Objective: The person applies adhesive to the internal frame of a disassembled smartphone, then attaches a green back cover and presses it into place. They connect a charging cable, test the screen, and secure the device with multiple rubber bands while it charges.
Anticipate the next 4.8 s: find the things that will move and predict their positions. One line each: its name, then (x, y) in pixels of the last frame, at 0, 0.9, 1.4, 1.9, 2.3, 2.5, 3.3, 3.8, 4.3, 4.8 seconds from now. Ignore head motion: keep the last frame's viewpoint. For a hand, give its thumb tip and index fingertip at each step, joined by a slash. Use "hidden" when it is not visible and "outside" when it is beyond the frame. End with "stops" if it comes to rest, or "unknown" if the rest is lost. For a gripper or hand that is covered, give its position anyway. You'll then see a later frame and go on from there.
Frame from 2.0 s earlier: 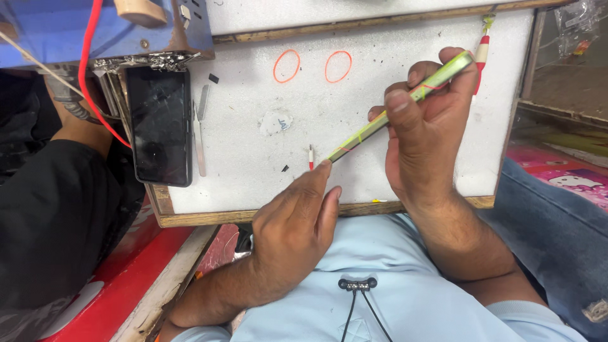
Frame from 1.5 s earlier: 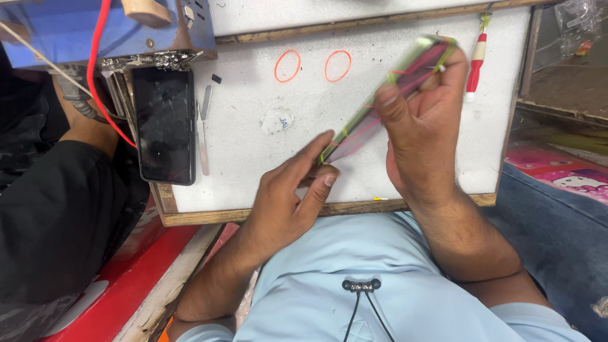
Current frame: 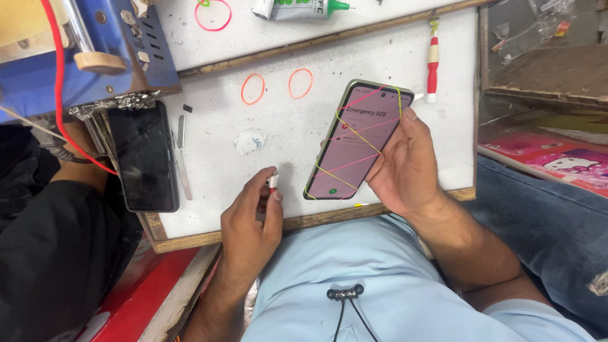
smartphone wrapped in rubber bands: (357, 141) (355, 137) (346, 134) (338, 136) (337, 135) (343, 139) (312, 155) (317, 152) (311, 152) (308, 153)
red charging cable with white plug: (273, 184) (311, 208) (314, 209) (314, 206) (313, 202) (316, 206) (300, 216) (290, 223) stops
left hand: (275, 193)/(271, 170) (309, 215)/(316, 202) (311, 214)/(321, 205) (310, 216)/(317, 199) (310, 209)/(317, 204) (317, 211)/(318, 193) (330, 211)/(295, 186) (270, 187)/(253, 163) (241, 152)/(230, 141) (206, 158)/(177, 143)
right hand: (409, 108)/(357, 102) (422, 109)/(350, 99) (412, 106)/(353, 96) (405, 103)/(355, 101) (410, 106)/(355, 103) (411, 111)/(352, 106) (380, 127)/(324, 113) (378, 124)/(326, 115) (373, 125)/(322, 111) (368, 127)/(319, 113)

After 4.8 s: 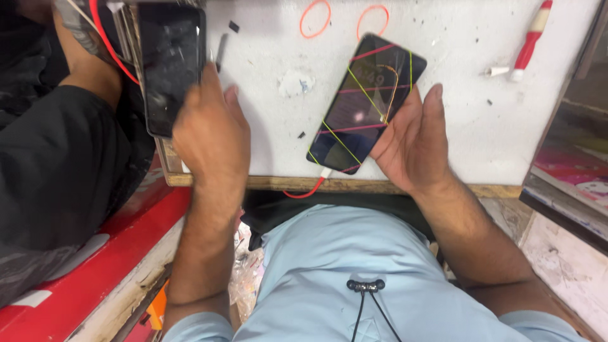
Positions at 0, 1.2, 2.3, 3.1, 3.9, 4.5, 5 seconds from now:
metal tweezers: hidden (215, 87) (401, 165) hidden hidden hidden hidden
thin metal pry blade: (221, 49) hidden (389, 157) hidden hidden hidden hidden
glue tube with green nozzle: hidden hidden hidden outside outside (459, 114) (455, 116)
white glue cap: (498, 70) (498, 70) (498, 70) (498, 70) (550, 81) (514, 114) (507, 118)
left hand: (236, 93)/(208, 68) (189, 4)/(165, 9) (385, 161)/(381, 136) (329, 121)/(318, 87) (467, 20)/outside (459, 138)/(489, 101) (454, 139)/(482, 102)
right hand: (442, 87)/(378, 63) (435, 79)/(379, 58) (410, 166)/(407, 144) unknown

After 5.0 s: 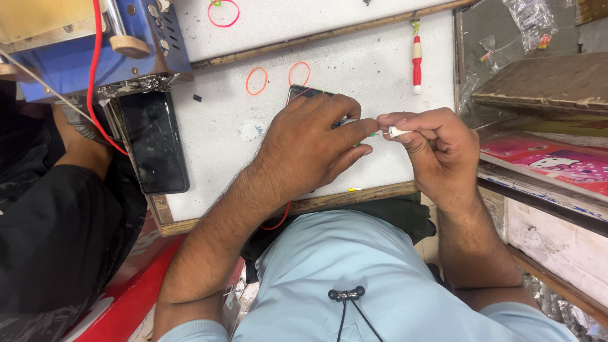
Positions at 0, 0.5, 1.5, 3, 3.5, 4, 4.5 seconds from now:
smartphone wrapped in rubber bands: (306, 94) (306, 94) (292, 136) (222, 144) stops
glue tube with green nozzle: (357, 139) (354, 144) hidden outside hidden hidden hidden
white glue cap: (398, 131) (376, 137) hidden hidden hidden hidden hidden
red and white screwdriver: (416, 60) (416, 60) (415, 67) outside stops
left hand: (368, 155)/(375, 123) (359, 161)/(364, 125) (309, 176)/(292, 133) (185, 243)/(184, 245) (192, 230)/(191, 231) (187, 210)/(188, 200) (163, 200)/(163, 188)
right hand: (402, 129)/(403, 124) (381, 132)/(380, 128) (409, 90)/(422, 59) outside (258, 13)/(245, 6) (273, 66)/(248, 54) (273, 128)/(263, 104)

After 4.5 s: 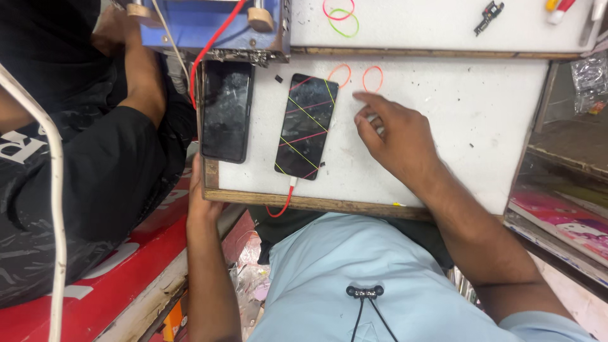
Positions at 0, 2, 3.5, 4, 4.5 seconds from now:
smartphone wrapped in rubber bands: (307, 126) (380, 131) (362, 121) stops
small black circuit board: (488, 17) (505, 55) (450, 124) (444, 130) (437, 146)
clear spray bottle: hidden hidden hidden (419, 24) (402, 185)
left hand: (214, 159)/(216, 148) (367, 140)/(373, 91) unknown
right hand: (361, 119)/(359, 95) (500, 62)/(507, 59) (460, 133)/(464, 105) (450, 144)/(455, 108) (439, 160)/(443, 126)

